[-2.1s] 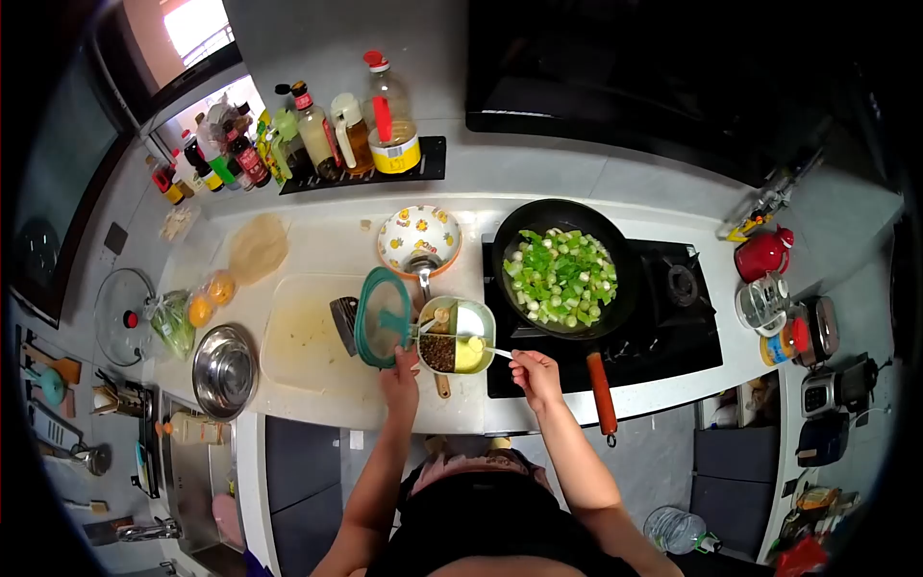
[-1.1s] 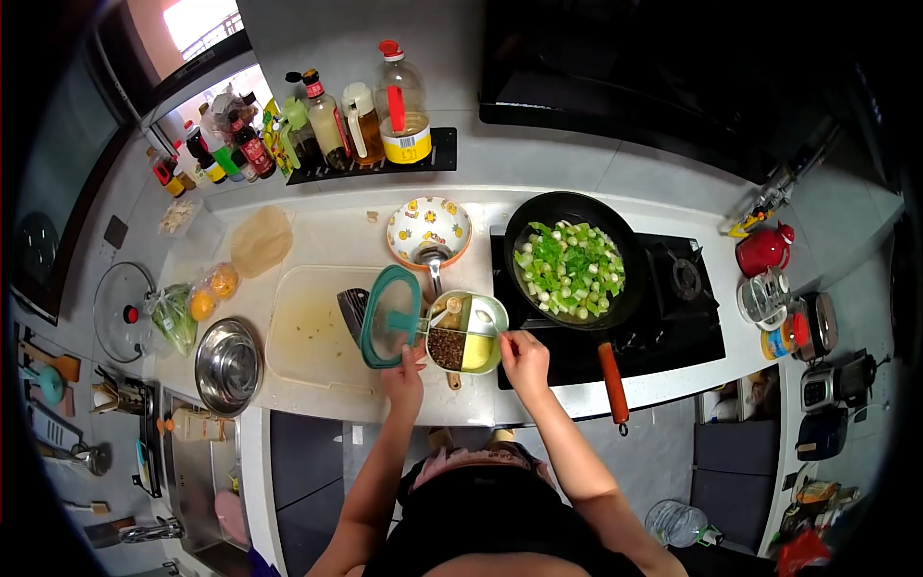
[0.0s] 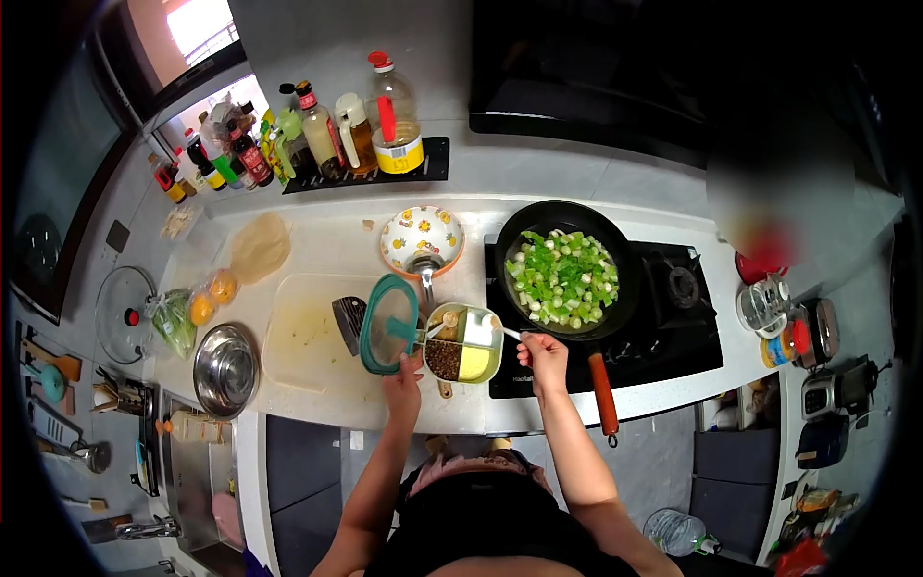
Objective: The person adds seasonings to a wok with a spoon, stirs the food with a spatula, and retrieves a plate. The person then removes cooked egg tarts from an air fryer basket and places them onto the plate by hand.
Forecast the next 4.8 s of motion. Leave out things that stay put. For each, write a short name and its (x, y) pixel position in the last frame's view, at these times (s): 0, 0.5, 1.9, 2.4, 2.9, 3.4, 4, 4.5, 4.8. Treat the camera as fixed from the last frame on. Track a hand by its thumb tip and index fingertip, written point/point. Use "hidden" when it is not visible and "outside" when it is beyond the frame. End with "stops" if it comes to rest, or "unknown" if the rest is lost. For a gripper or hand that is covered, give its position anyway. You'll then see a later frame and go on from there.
seasoning box with teal lid: (450, 339) (438, 340) (315, 317) (278, 261) (287, 253) (268, 246) stops
small white seasoning spoon: (503, 329) (555, 287) hidden hidden hidden hidden hidden hidden hidden
left hand: (403, 356)/(408, 347) (389, 358)/(393, 348) (271, 329)/(280, 334) (246, 275)/(252, 281) (262, 263)/(266, 272) (236, 216)/(234, 215) (251, 179)/(241, 175) (236, 164)/(224, 164) (233, 153)/(230, 151)
right hand: (526, 334)/(523, 339) (561, 301)/(562, 300) (317, 309)/(318, 308) (280, 285)/(280, 284) (270, 274)/(269, 273) (257, 222)/(257, 217) (250, 189)/(250, 170) (246, 178)/(253, 162) (242, 178)/(252, 163)

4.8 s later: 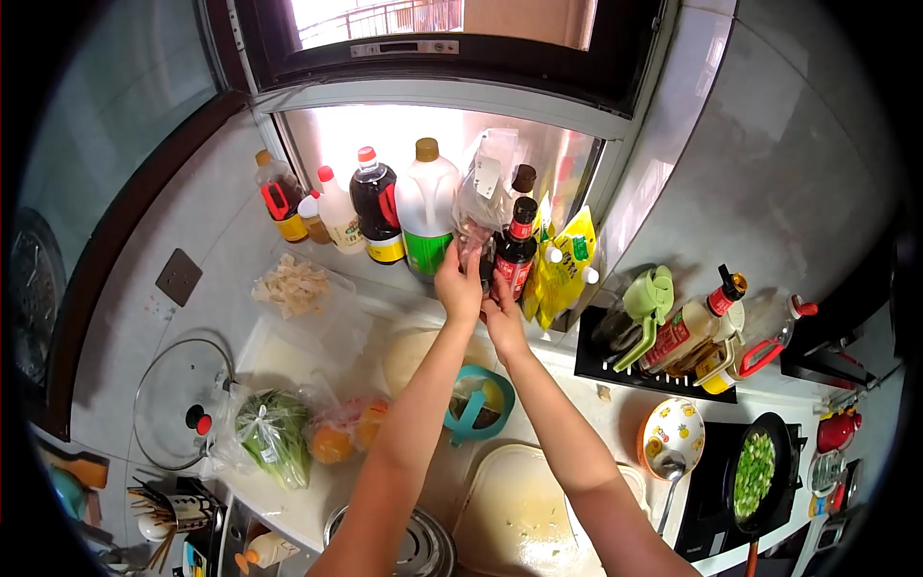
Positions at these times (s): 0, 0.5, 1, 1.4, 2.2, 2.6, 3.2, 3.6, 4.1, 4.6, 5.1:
clear bag of dried red chilies: (483, 195) (398, 264) (384, 334) stops
black-capped spice shaker with dark contents: (486, 280) (476, 286) (475, 283) (476, 282) (483, 295) (510, 302) (501, 297) (481, 286) (490, 279) (507, 274) (508, 279)
black-capped shaker of pale pepper: hidden (480, 239) (480, 239) (480, 239) (479, 243) (479, 240) (443, 319) (441, 326) (444, 326) (445, 333) (510, 350)
dark sauce bottle with red label: (515, 254) (515, 254) (515, 254) (515, 254) (515, 254) (515, 254) (511, 248) (485, 236) stops
left hand: (476, 251)/(462, 239) (421, 324)/(417, 319) (396, 367)/(394, 369) (386, 372)/(352, 364) (470, 258)/(467, 236) (488, 241)/(470, 220) (459, 319)/(435, 303) (458, 328)/(433, 312) (464, 327)/(439, 311) (466, 336)/(443, 318) (501, 329)/(486, 310)
right hand: (482, 300)/(493, 273) (479, 301)/(495, 278) (479, 324)/(493, 299) (473, 315)/(489, 291) (471, 310)/(497, 292) (495, 317)/(520, 299) (485, 311)/(518, 284) (468, 305)/(496, 273) (479, 297)/(511, 268) (504, 299)/(527, 272) (501, 364)/(522, 343)

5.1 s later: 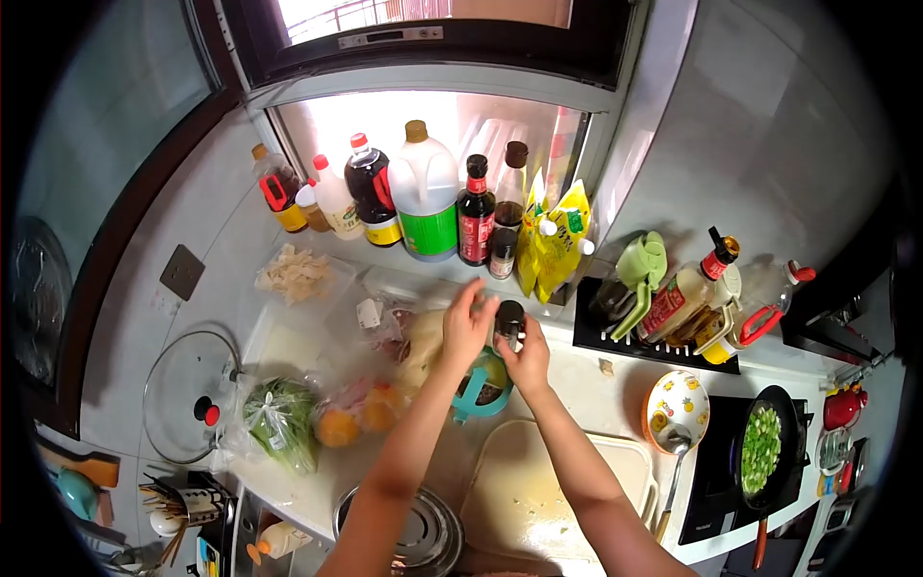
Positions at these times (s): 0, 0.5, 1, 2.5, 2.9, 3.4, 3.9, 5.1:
black-capped spice shaker with dark contents: (502, 252) (498, 251) (453, 248) stops
black-capped shaker of pale pepper: (509, 325) (515, 307) (519, 288) (544, 393) (553, 407) (583, 419) (606, 419) (605, 462)
glass bottle with brown cap: (511, 190) (511, 190) (511, 190) (524, 239) (522, 318) (542, 375) (558, 386) (551, 388)
left hand: (497, 302)/(481, 284) (513, 258)/(490, 233) (464, 257)/(445, 229) (537, 243)/(505, 223) (536, 321)/(507, 310) (554, 376)/(528, 359) (570, 397)/(546, 370) (568, 399)/(541, 372)
right hand: (500, 337)/(519, 315) (508, 321)/(527, 299) (508, 295)/(533, 287) (538, 404)/(558, 394) (549, 421)/(569, 408) (580, 433)/(597, 416) (600, 428)/(615, 420) (602, 477)/(627, 451)

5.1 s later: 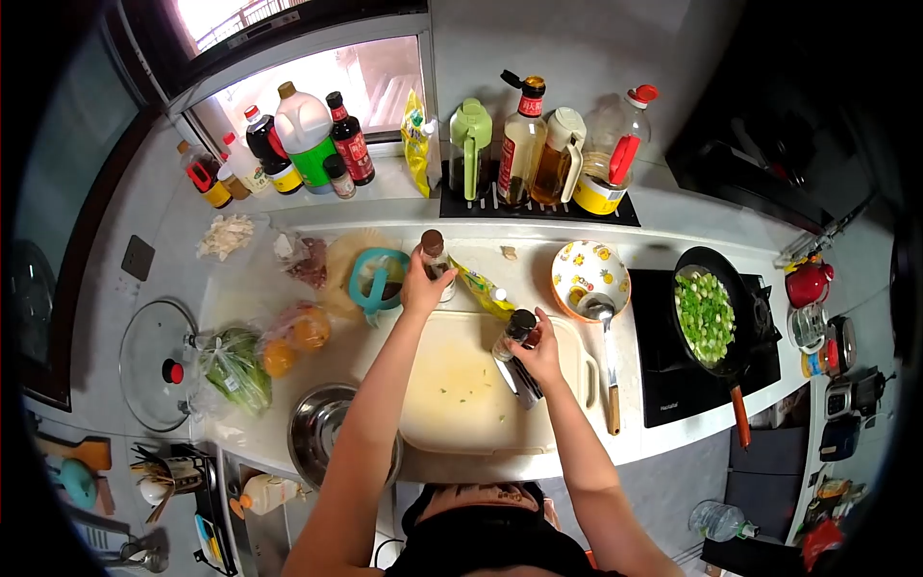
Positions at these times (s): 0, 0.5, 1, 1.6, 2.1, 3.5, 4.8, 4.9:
black-capped shaker of pale pepper: (516, 333) (544, 370) (669, 403) (718, 387) (764, 361) (757, 317) (597, 403) (554, 405)
left hand: (452, 270)/(424, 252) (551, 367)/(537, 345) (632, 377)/(641, 389) (699, 404)/(700, 376) (719, 388)/(727, 369) (698, 383)/(702, 373) (549, 384)/(572, 353) (493, 377)/(529, 355)
right hand: (509, 342)/(531, 315) (537, 380)/(559, 366) (650, 411)/(666, 393) (714, 393)/(720, 374) (754, 363)/(762, 351) (748, 325)/(755, 308) (592, 408)/(578, 386) (552, 408)/(536, 385)

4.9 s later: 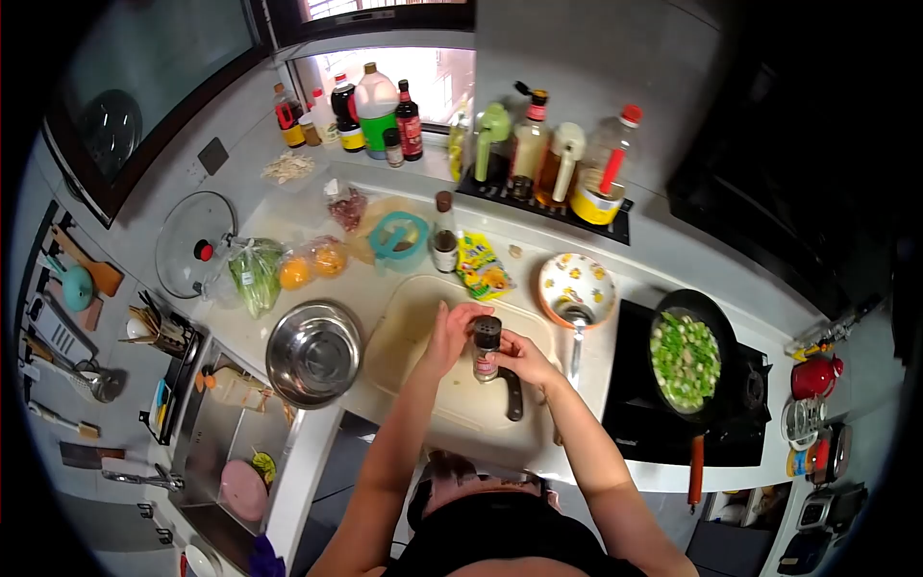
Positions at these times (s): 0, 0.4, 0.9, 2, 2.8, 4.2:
black-capped shaker of pale pepper: (486, 348) (422, 289) (399, 187) (432, 136) stops
yellow spouted seasoning pouch: (482, 267) (482, 267) (482, 267) (481, 252) (490, 264) (440, 132)
left hand: (442, 303)/(483, 304) (424, 320)/(419, 297) (413, 203)/(403, 193) (413, 209)/(412, 201) (478, 298)/(473, 276) (442, 159)/(428, 138)
right hand: (489, 361)/(483, 336) (420, 304)/(429, 280) (439, 250)/(453, 239) (459, 260)/(471, 238) (480, 296)/(486, 285) (443, 262)/(454, 248)

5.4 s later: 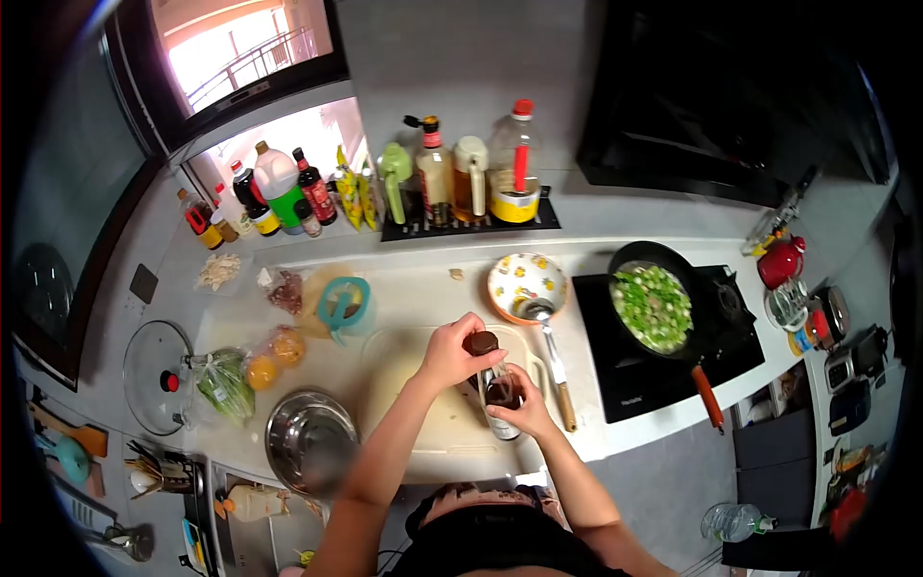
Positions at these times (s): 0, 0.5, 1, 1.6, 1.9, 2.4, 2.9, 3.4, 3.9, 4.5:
glass bottle with brown cap: (496, 388) (636, 456) (656, 449) (618, 409) (606, 393) (607, 381) (541, 367) (393, 333) stops
metal ladle with wooden handle: (554, 359) (554, 359) (554, 359) (554, 359) (554, 359) (554, 359) (554, 359) (548, 344) (561, 351) (604, 352)
left hand: (501, 353)/(482, 338) (654, 414)/(658, 397) (692, 407)/(686, 389) (638, 364)/(636, 356) (605, 318)/(607, 340) (614, 368)/(601, 361) (561, 367)/(538, 347) (405, 326)/(388, 316) (403, 345)/(380, 338) (522, 330)/(525, 326)
right hand: (489, 411)/(502, 369) (645, 465)/(623, 437) (662, 457)/(649, 427) (617, 437)/(614, 400) (610, 421)/(618, 377) (610, 396)/(626, 364) (551, 389)/(563, 354) (542, 372)/(552, 354) (568, 395)/(574, 396) (601, 412)/(598, 415)

